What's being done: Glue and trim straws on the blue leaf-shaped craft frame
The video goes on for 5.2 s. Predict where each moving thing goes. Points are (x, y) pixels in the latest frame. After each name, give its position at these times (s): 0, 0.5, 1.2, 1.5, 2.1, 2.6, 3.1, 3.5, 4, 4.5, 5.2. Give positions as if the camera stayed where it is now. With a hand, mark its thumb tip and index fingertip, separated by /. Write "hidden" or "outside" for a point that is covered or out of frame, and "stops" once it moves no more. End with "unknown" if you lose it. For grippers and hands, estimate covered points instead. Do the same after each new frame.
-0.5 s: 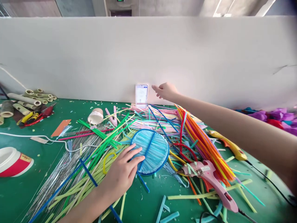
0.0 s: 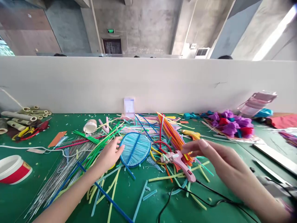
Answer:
blue leaf-shaped craft frame: (135, 149) (133, 149) (129, 142) (135, 142) (142, 148) (132, 141) (137, 146) (133, 143) (114, 137) (121, 139) (133, 144)
left hand: (124, 144)/(123, 138) (126, 141)/(124, 140) (117, 142)/(115, 137) (123, 145)/(120, 135) (133, 153)/(126, 140) (123, 147)/(117, 138) (128, 150)/(122, 140) (123, 147)/(119, 138) (109, 144)/(99, 138) (115, 146)/(105, 139) (121, 152)/(115, 139)
right hand: (197, 142)/(184, 150) (190, 149)/(183, 154) (173, 160)/(169, 161) (152, 168)/(154, 161) (152, 172)/(148, 173) (170, 166)/(168, 169) (152, 173)/(148, 169) (164, 170)/(159, 172) (177, 182)/(172, 191) (158, 180)/(161, 188) (155, 183)/(158, 194)

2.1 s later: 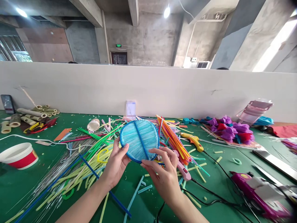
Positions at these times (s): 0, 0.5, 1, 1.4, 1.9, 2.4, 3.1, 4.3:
blue leaf-shaped craft frame: (139, 141) (131, 135) (136, 140) (132, 138) (115, 131) (121, 133) (132, 137) (132, 138)
left hand: (131, 143)/(126, 134) (123, 139)/(117, 132) (127, 142)/(122, 134) (122, 140)/(119, 133) (111, 137)/(102, 131) (116, 138)/(107, 132) (121, 143)/(116, 132) (119, 143)/(115, 132)
right hand: (148, 162)/(144, 162) (164, 155)/(161, 158) (147, 164)/(144, 158) (158, 159)/(153, 160) (168, 168)/(164, 176) (152, 167)/(154, 173) (149, 169)/(151, 179) (136, 174)/(137, 170)

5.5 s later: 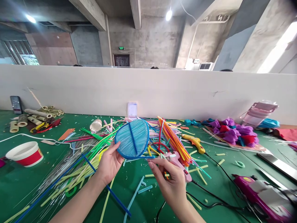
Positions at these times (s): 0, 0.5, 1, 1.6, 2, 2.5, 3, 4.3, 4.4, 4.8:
blue leaf-shaped craft frame: (132, 139) (126, 138) (128, 148) (122, 144) (122, 145) (129, 150) (138, 166) (137, 168) stops
pink hot glue gun: (174, 159) (174, 159) (174, 159) (174, 159) (174, 158) (184, 137) (146, 154) (141, 162) stops
left hand: (120, 143)/(121, 135) (114, 139)/(111, 130) (114, 136)/(117, 135) (108, 139)/(116, 136) (110, 140)/(116, 137) (115, 139)/(122, 136) (128, 146)/(132, 143) (132, 147)/(134, 147) stops
right hand: (151, 164)/(149, 164) (192, 162)/(188, 162) (178, 151)/(179, 150) (176, 158)/(186, 170) (176, 165)/(181, 171) (175, 145)/(185, 153) (150, 163)/(155, 165) (151, 169)/(154, 171) stops

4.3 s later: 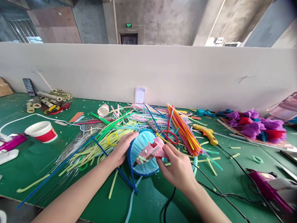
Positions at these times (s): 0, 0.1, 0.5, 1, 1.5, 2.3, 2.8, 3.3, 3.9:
pink hot glue gun: (155, 149) (154, 149) (154, 149) (155, 148) (156, 147) (158, 146) (159, 144) (161, 143) (164, 141)
right hand: (160, 156)/(162, 158) (159, 156)/(162, 158) (160, 155)/(162, 158) (161, 154)/(162, 156) (162, 154)/(162, 156) (163, 152)/(163, 155) (163, 151)/(163, 154) (164, 150)/(164, 153) (164, 148)/(167, 152)

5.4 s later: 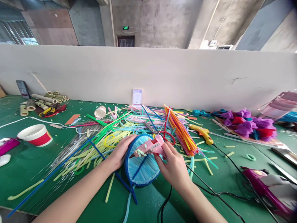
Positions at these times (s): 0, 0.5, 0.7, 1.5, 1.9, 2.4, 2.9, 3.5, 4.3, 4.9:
pink hot glue gun: (155, 146) (155, 146) (154, 146) (157, 143) (158, 143) (168, 144) (170, 144) (172, 139) (156, 152) (155, 151)
right hand: (157, 152)/(159, 155) (158, 152)/(159, 155) (160, 153)/(159, 155) (160, 151)/(160, 155) (160, 149)/(161, 152) (168, 146)/(169, 137) (171, 146)/(170, 140) (162, 146)/(167, 152) (154, 161)/(161, 165) (155, 161)/(161, 165)

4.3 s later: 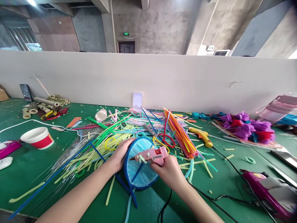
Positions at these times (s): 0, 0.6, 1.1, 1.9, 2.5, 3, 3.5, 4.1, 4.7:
pink hot glue gun: (156, 155) (155, 154) (155, 154) (157, 152) (162, 147) (177, 129) (207, 119) (209, 126) (210, 130)
right hand: (154, 164)/(161, 168) (155, 163)/(161, 168) (155, 162)/(163, 169) (157, 161)/(165, 168) (160, 155)/(167, 164) (173, 138)/(175, 142) (206, 124)/(203, 125) unknown

